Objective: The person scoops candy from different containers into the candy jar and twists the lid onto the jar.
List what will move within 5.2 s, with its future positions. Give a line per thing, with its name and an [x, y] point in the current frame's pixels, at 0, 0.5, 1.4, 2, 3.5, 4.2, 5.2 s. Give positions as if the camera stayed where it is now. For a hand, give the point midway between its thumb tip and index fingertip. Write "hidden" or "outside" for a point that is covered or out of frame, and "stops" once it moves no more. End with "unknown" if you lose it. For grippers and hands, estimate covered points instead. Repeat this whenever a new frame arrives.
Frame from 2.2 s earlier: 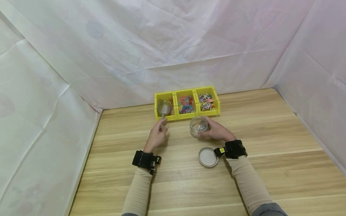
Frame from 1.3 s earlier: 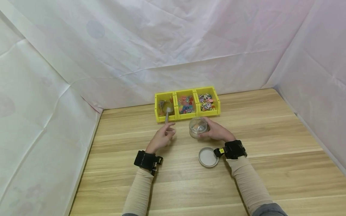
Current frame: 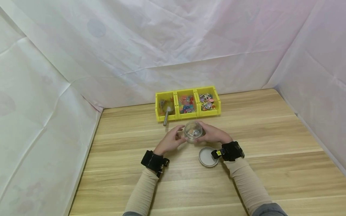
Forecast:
clear candy jar: [193, 132] [188, 134] [187, 135] stops
right hand: [193, 132] [188, 135] [188, 136] [190, 138] [198, 151] [200, 158] [203, 153]

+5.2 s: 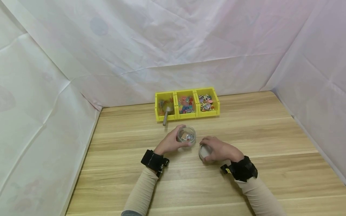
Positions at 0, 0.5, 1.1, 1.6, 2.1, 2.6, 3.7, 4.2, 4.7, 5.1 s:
round white jar lid: [205, 153] [207, 145] [207, 143] [208, 139] [207, 139] [208, 134] [209, 130] stops
right hand: [202, 153] [205, 142] [205, 140] [205, 136] [205, 136] [207, 129] [210, 129] [210, 129] [209, 131] [210, 132]

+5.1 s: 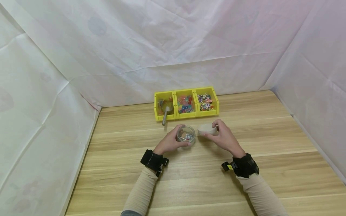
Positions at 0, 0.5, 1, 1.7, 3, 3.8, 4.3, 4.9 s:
round white jar lid: [207, 130] [206, 128] [206, 127] [208, 128] [204, 129] [189, 130] [187, 131] [186, 132]
right hand: [209, 132] [208, 132] [208, 126] [208, 128] [202, 128] [187, 130] [185, 131] [184, 132]

